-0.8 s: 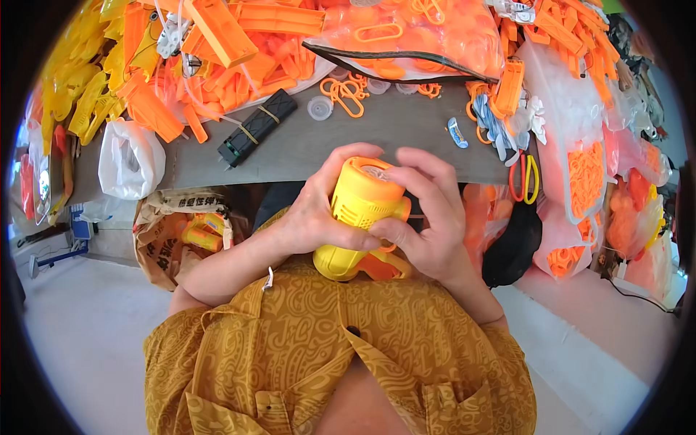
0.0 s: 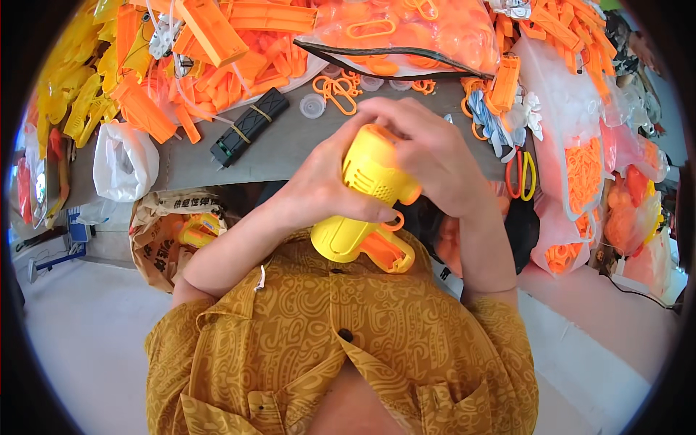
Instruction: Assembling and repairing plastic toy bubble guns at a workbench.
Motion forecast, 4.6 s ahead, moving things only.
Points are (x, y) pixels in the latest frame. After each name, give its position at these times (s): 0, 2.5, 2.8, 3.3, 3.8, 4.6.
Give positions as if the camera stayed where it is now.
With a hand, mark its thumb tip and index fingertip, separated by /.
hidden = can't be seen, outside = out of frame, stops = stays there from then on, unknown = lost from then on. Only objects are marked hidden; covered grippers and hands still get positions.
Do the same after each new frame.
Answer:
yellow and orange bubble gun: (364, 198) (324, 186) (329, 181) (346, 181) (356, 178) (328, 177)
left hand: (391, 214)/(392, 120) (290, 168)/(295, 154) (317, 154)/(318, 136) (339, 205)/(318, 146) (352, 213)/(336, 136) (311, 216)/(291, 131)
right hand: (386, 146)/(374, 114) (363, 173)/(355, 121) (369, 158)/(361, 119) (375, 165)/(377, 129) (390, 159)/(388, 130) (394, 186)/(390, 133)

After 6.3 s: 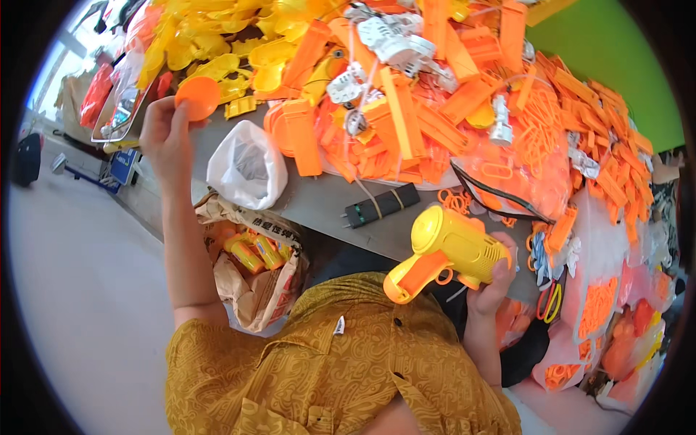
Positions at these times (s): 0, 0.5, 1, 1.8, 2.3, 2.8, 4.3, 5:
yellow and orange bubble gun: (455, 246) (471, 261) (436, 306) (463, 285) (474, 258) (469, 244) (445, 241) (471, 248)
round orange end cap: (198, 98) (416, 225) (383, 278) (406, 255) (434, 236) (427, 233) hidden (428, 231)
left hand: (186, 104)/(188, 103) (394, 268)/(426, 195) (404, 220)/(445, 257) (441, 185)/(464, 236) (454, 245)/(459, 219) (439, 251)/(447, 212) (440, 256)/(442, 216) (406, 224)/(405, 182)
right hand: (506, 261)/(494, 234) (498, 314)/(517, 255) (439, 344)/(473, 301) (510, 303)/(498, 272) (511, 250)/(500, 240) (521, 201)/(527, 195) (454, 254)/(451, 236) (509, 262)/(520, 253)

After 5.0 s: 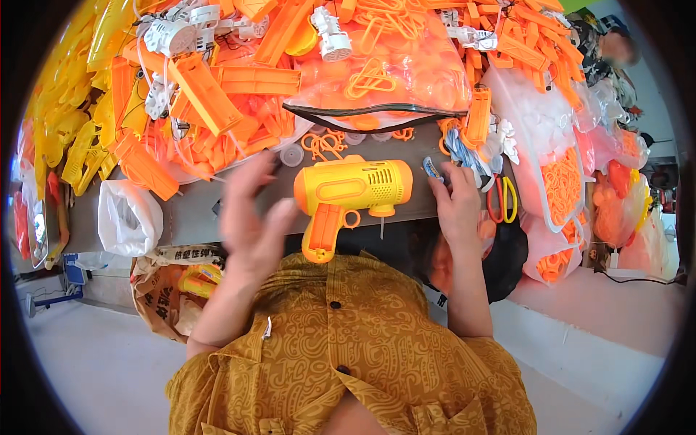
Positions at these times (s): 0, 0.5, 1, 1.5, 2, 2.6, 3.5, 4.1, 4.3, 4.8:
yellow and orange bubble gun: (350, 190) (350, 190) (350, 190) (350, 190) (350, 190) (344, 193) (335, 196) (334, 193) (335, 193) (339, 192)
blue logo sticker: (431, 169) (419, 180) (399, 198) (349, 201) (349, 254) (379, 177) (348, 195) stops
right hand: (437, 180)/(445, 166) (434, 169)/(440, 163) (405, 182)/(404, 161) (360, 192)/(364, 158) (368, 265)/(367, 258) (396, 188)/(386, 158) (360, 204)/(356, 169) (355, 202)/(352, 170) (358, 204)/(354, 175) (369, 208)/(371, 185)

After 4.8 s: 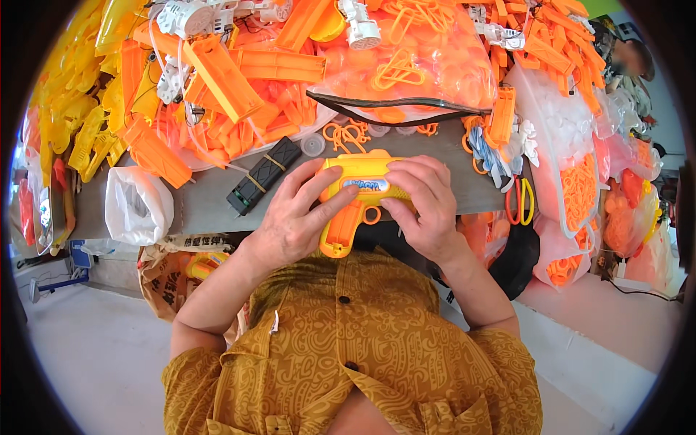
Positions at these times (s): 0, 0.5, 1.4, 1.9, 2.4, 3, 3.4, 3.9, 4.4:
yellow and orange bubble gun: (359, 182) (360, 181) (361, 182) (363, 183) (372, 185) (433, 180) (403, 200) (414, 196) (414, 197)
left hand: (329, 209)/(355, 188) (327, 208)/(355, 187) (328, 212)/(354, 187) (324, 213)/(352, 189) (337, 197)/(335, 167) (337, 203)/(336, 186) (368, 213)/(366, 189) (379, 216)/(383, 180) (374, 212)/(375, 177)
right hand: (388, 200)/(393, 177) (384, 190)/(392, 173) (385, 192)/(387, 174) (394, 212)/(386, 179) (404, 201)/(424, 159) (387, 200)/(387, 164) (368, 156)/(376, 138) (360, 148)/(357, 145) (366, 146)/(367, 143)

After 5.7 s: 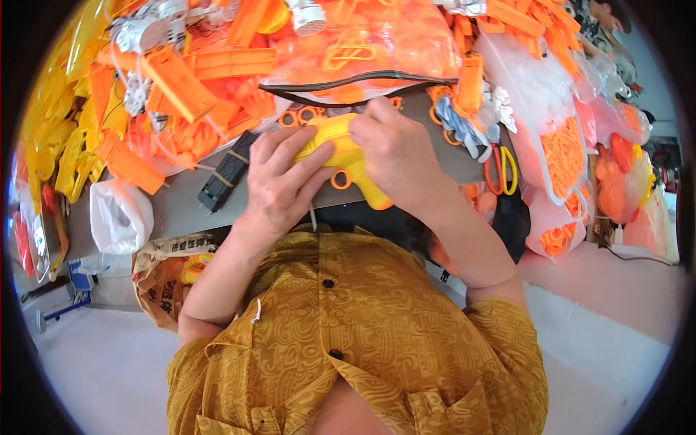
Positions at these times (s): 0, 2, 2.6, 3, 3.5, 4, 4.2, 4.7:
yellow and orange bubble gun: (341, 146) (315, 142) (315, 142) (332, 148) stops
blue logo sticker: hidden (401, 127) (371, 201) (398, 131) (349, 140) stops
left hand: (326, 171)/(327, 145) (371, 154)/(367, 139) (359, 211)/(349, 213) (316, 179)/(318, 146) (312, 186)/(326, 154) (313, 186)/(334, 147) stops
right hand: (362, 138)/(363, 136) (402, 129)/(397, 132) (381, 215)/(381, 204) (411, 144)/(415, 117) (369, 147)/(364, 111) (357, 154)/(354, 111) (358, 153)/(357, 111) (368, 135)/(364, 124)

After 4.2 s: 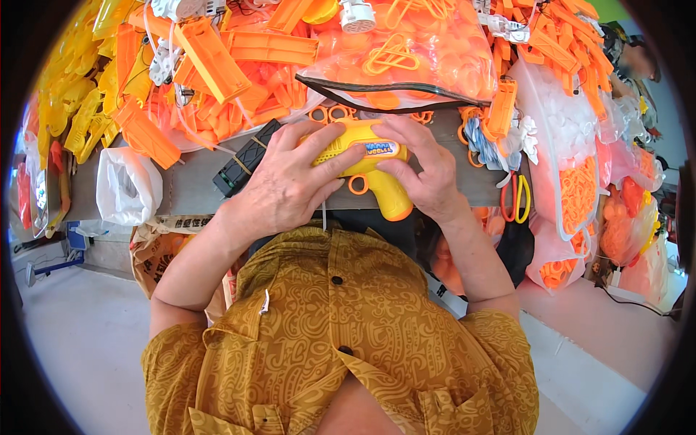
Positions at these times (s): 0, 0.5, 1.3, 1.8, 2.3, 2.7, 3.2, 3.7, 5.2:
yellow and orange bubble gun: (359, 149) (361, 151) (361, 147) (365, 160) (295, 247) (232, 267) (196, 252) stops
round orange end cap: hidden hidden hidden (423, 142) (310, 251) (215, 252) hidden hidden hidden
blue logo sticker: (377, 149) (376, 149) (373, 146) (377, 168) (295, 278) (215, 275) hidden hidden hidden
blue logo sticker: (428, 158) (428, 158) (428, 158) (428, 158) (428, 158) (428, 158) (428, 158) (428, 158) (459, 152)
left hand: (332, 184)/(364, 151) (332, 183)/(363, 152) (335, 185)/(359, 149) (343, 189)/(333, 142) (295, 292)/(293, 234) (222, 289)/(218, 252) (108, 216)/(106, 212) (120, 78)/(120, 84) (343, 148)/(345, 116)
right hand: (384, 160)/(391, 119) (397, 144)/(395, 132) (393, 141)/(391, 126) (403, 164)/(406, 112) (301, 275)/(287, 222) (240, 273)/(220, 238) (307, 242)/(296, 221) (323, 234)/(316, 213) (464, 157)/(472, 149)

